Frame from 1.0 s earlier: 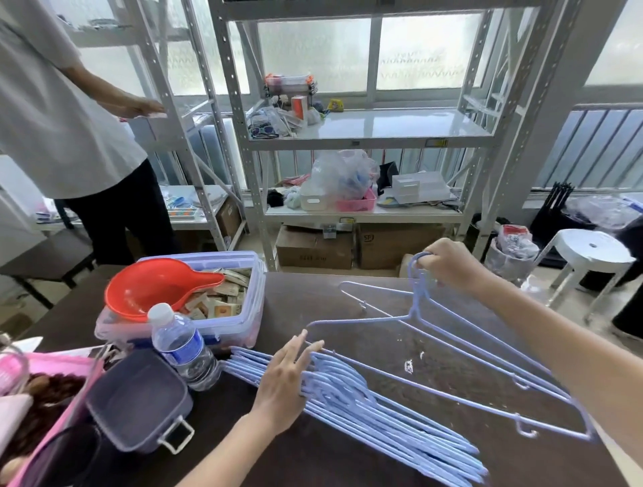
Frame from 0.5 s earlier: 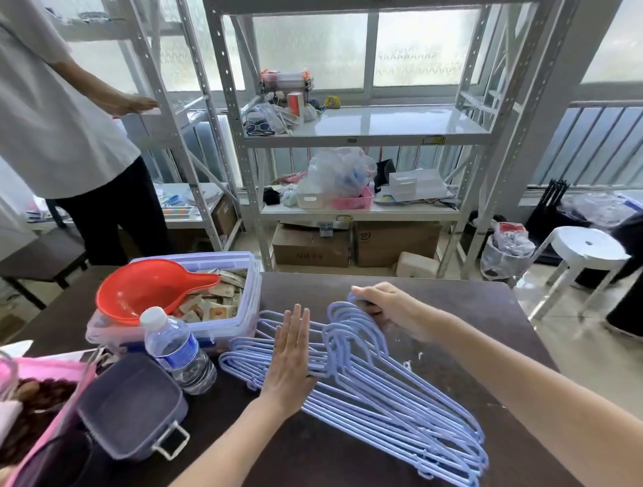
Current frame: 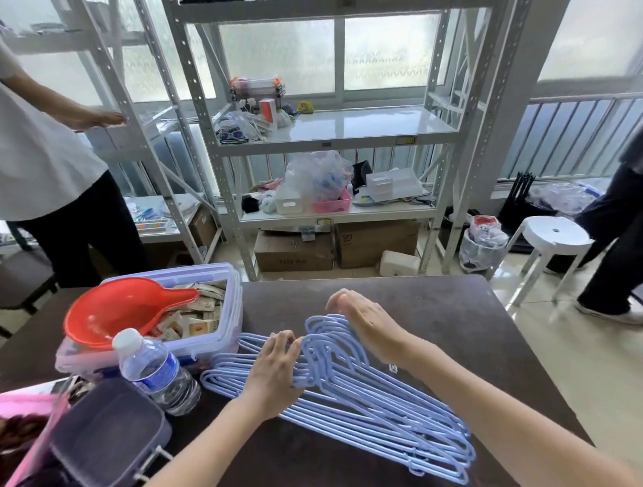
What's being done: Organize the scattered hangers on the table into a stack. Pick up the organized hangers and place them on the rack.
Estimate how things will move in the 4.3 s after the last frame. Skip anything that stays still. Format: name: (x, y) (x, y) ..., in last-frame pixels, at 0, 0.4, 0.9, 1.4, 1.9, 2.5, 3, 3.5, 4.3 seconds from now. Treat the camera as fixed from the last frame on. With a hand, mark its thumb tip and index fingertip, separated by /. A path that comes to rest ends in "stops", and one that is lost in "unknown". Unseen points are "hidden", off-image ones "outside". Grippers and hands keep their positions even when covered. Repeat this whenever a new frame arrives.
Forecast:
stack of blue plastic hangers: (334, 396) (335, 389) (365, 404) (369, 392) (370, 394) (366, 374) (435, 335) (610, 358) outside
left hand: (307, 381)/(307, 336) (297, 369)/(301, 348) (350, 427)/(345, 386) (382, 357)/(374, 331) (313, 411)/(297, 377) (322, 361)/(298, 355) (368, 302)/(341, 324) (525, 296)/(463, 317) outside
right hand: (331, 300)/(323, 314) (403, 476)/(389, 409) (392, 425)/(405, 377) (318, 367)/(347, 360) (410, 391)/(420, 366) (428, 361)/(438, 354) (493, 299)/(524, 319) outside outside

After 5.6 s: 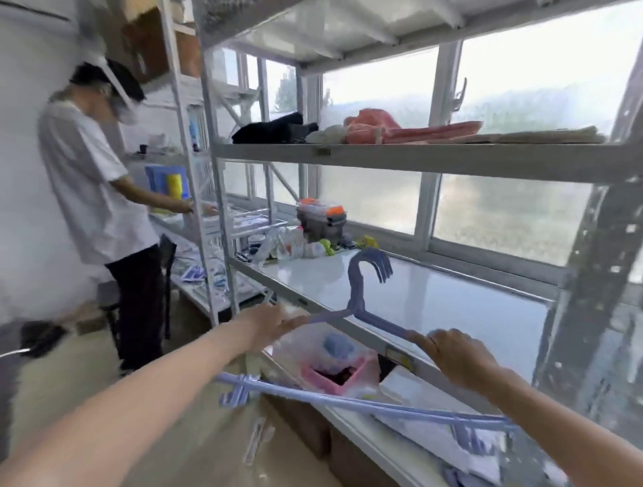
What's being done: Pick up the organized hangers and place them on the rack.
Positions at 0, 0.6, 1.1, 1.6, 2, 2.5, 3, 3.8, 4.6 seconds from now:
stack of blue plastic hangers: (357, 351) (367, 284) (377, 288) (374, 288) (374, 287) (373, 284) (372, 286) (372, 285) (356, 268)
left hand: (320, 315)/(284, 337) (344, 266)/(324, 271) (345, 268)/(344, 269) (341, 266)/(340, 263) (322, 271)/(322, 263) (321, 267)/(322, 260) (316, 268)/(319, 265) (319, 271)/(318, 264) (326, 241)/(331, 233)
right hand: (424, 337)/(414, 322) (385, 274)/(403, 283) (409, 289)/(411, 289) (417, 292)/(415, 287) (423, 305)/(431, 299) (424, 307)/(428, 302) (425, 310)/(430, 314) (422, 301)/(432, 311) (385, 254)/(404, 248)

